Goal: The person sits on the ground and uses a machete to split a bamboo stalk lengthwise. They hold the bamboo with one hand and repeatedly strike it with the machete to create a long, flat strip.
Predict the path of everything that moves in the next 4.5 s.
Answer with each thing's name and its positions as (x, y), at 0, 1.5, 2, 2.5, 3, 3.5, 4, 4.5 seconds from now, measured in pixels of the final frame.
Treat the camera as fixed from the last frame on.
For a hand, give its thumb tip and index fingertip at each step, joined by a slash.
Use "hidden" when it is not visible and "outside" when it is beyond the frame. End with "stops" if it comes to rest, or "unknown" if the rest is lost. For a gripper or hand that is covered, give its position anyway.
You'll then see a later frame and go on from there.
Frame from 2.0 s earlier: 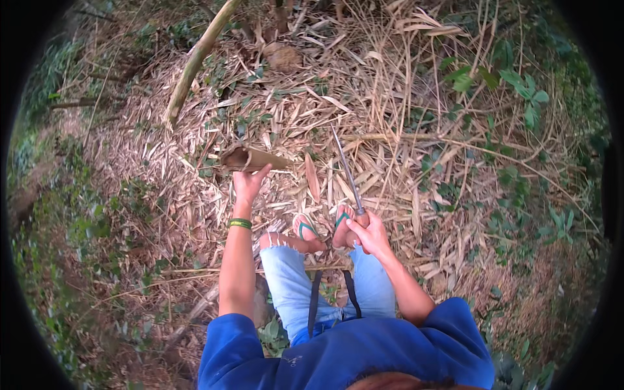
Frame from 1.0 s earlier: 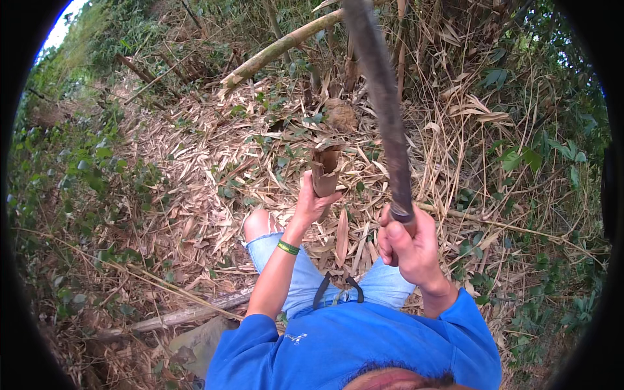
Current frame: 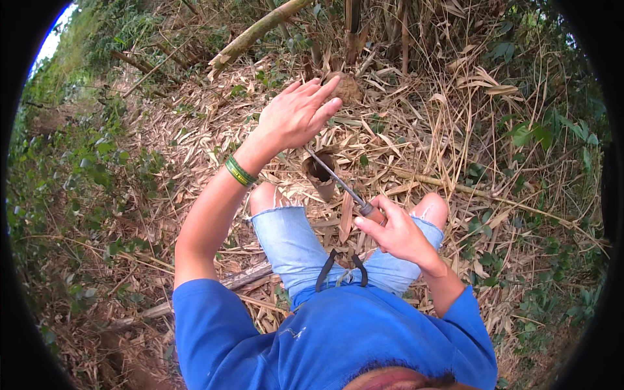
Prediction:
hollow brown bamboo section: (321, 175) (271, 165) (260, 150) (276, 140) (280, 164) (301, 155) (311, 134) (286, 119)
machete with wooden handle: (343, 185) (298, 170) (293, 177) (299, 168) (312, 180) (316, 158) (331, 158) (312, 146)
left hand: (336, 104)/(334, 76) (282, 159)/(264, 152) (264, 165)/(265, 150) (274, 161)/(277, 148) (289, 178)/(286, 157) (305, 95)/(300, 77) (311, 99)/(302, 86) (289, 102)/(289, 86)
right hand: (358, 218)/(366, 219) (309, 218)/(334, 217) (309, 228)/(318, 226) (317, 222)/(323, 212) (333, 224)/(342, 218) (343, 191)/(355, 191) (353, 182)/(367, 179) (333, 171)/(344, 168)

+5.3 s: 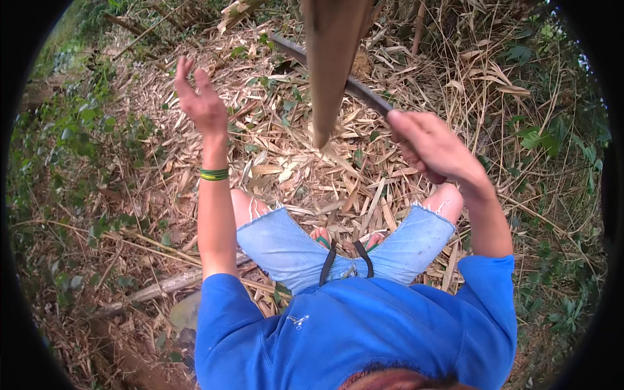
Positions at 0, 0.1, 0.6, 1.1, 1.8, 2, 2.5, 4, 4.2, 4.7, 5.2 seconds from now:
hollow brown bamboo section: (331, 63) (327, 49) (267, 104) (303, 114) (320, 125) (332, 92) (304, 81) (247, 176) (244, 133) (265, 201) (291, 134)
machete with wooden handle: (359, 91) (355, 77) (295, 154) (303, 146) (325, 144) (349, 157) (337, 140) hidden (308, 186) (333, 220) (303, 151)
left hand: (198, 68)/(185, 59) (170, 108)/(161, 97) (271, 167)/(279, 171) (296, 171)/(293, 165) (305, 89)/(284, 78) (331, 80)/(321, 79) (330, 71)/(298, 72) (267, 139)/(252, 125) (257, 139)/(246, 128) (296, 163)/(257, 139) (222, 372)/(220, 379)
right hand: (392, 115)/(403, 145) (375, 117)/(386, 147) (294, 185)/(303, 179) (350, 116)/(341, 97) (338, 182)/(351, 187) (352, 184)/(363, 186) (336, 161)/(354, 163) (299, 187)/(304, 183) (301, 199)/(309, 200) (318, 199)/(323, 197) (303, 176)/(312, 183)

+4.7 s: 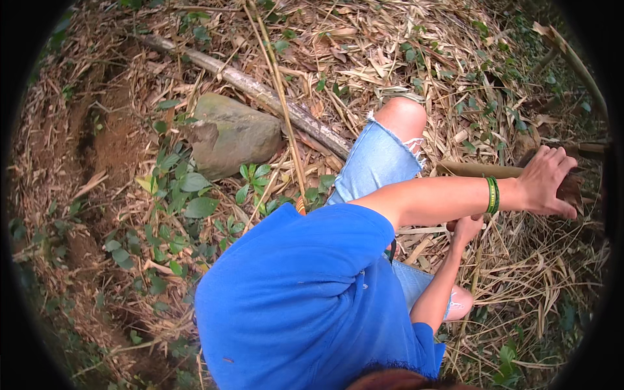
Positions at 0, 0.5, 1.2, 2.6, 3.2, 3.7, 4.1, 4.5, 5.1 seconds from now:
hollow brown bamboo section: (502, 173) (524, 157) hidden hidden (511, 94) (552, 147) (384, 32) (85, 230) (392, 66)
machete with wooden handle: (452, 225) (513, 174) hidden hidden (494, 99) (520, 155) (210, 122) (100, 201) (307, 78)
left hand: (569, 218)/(566, 162) (188, 192)/(175, 195) (49, 322)/(52, 318) outside (301, 53)/(306, 48) (313, 67)/(322, 64) (202, 44)/(218, 45) (152, 18)/(166, 31) outside
right hand: (469, 202)/(470, 205) (490, 181)/(486, 193) unknown

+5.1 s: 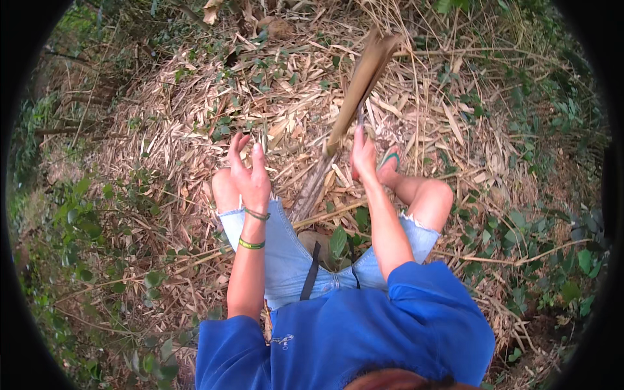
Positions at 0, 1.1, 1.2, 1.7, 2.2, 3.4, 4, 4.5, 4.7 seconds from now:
hollow brown bamboo section: (359, 90) (329, 13) (252, 8) (290, 85) (301, 12) (318, 11) (312, 87) (297, 61) (284, 39)
machete with wooden handle: (361, 117) (369, 27) (389, 55) (303, 114) (325, 34) (333, 46) (318, 119) outside (309, 77)
left hand: (255, 146)/(238, 134) (216, 138)/(215, 136) (211, 142)/(211, 139) (188, 154)/(191, 150) (190, 136)/(196, 132) (184, 139)/(193, 133) (185, 135)/(195, 130) (187, 132)/(196, 128) (190, 139)/(192, 134)
right hand: (368, 114)/(358, 133) (367, 43)/(357, 78) outside/(383, 0) (306, 123)/(308, 147) (325, 56)/(328, 78) (321, 75)/(333, 82) (319, 136)/(319, 138) outside (300, 108)/(312, 118)

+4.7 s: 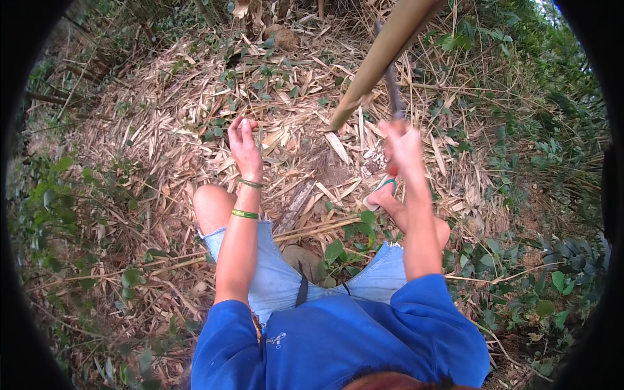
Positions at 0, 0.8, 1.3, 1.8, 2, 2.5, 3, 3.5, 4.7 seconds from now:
hollow brown bamboo section: (382, 57) (402, 150) (414, 154) (435, 163) (461, 164) (461, 181) (459, 180) (478, 185) (499, 250)
machete with wooden handle: (395, 97) (362, 197) (382, 206) (427, 228) (450, 236) (442, 247) (437, 222) (455, 235) (476, 280)
left hand: (242, 121)/(239, 117) (400, 122)/(378, 129) (417, 138)/(390, 143) (444, 160)/(415, 152) (472, 172)/(446, 142) (470, 136)/(464, 153) (480, 128)/(469, 149) (491, 146)/(479, 162) (519, 215)/(510, 217)
right hand: (379, 122)/(386, 134) (356, 216)/(360, 219) (374, 222)/(383, 235) (464, 181)/(448, 163) (469, 159)/(458, 149) (466, 175)/(468, 162) (463, 167)/(466, 163) (475, 187)/(479, 183) (505, 249)/(515, 245)

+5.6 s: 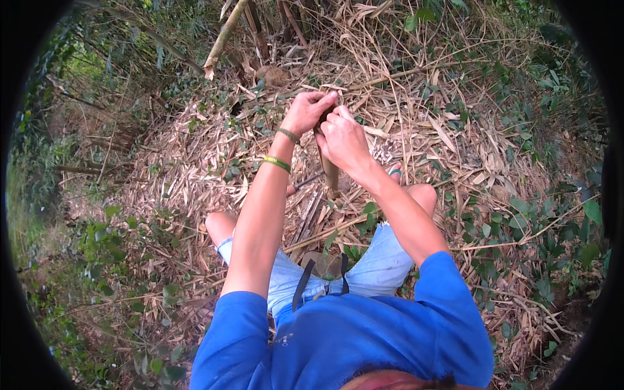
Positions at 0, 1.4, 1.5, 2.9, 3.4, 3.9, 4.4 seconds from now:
hollow brown bamboo section: (327, 151) (324, 124) (324, 124) (309, 107) (304, 111) (297, 104) (292, 105)
machete with wooden handle: (306, 182) (283, 139) (283, 140) (314, 138) (303, 113) (298, 103) hidden
left hand: (332, 97)/(334, 103) (321, 117)/(318, 126) (320, 118)/(317, 127) (312, 108)/(310, 104) (308, 121)/(305, 107) (297, 114)/(294, 108) (296, 117)/(293, 102)
right hand: (319, 136)/(325, 133) (308, 138)/(313, 137) (307, 138)/(312, 136) (308, 119)/(313, 100) (306, 116)/(304, 104) (296, 111)/(295, 104) (293, 113)/(292, 98)

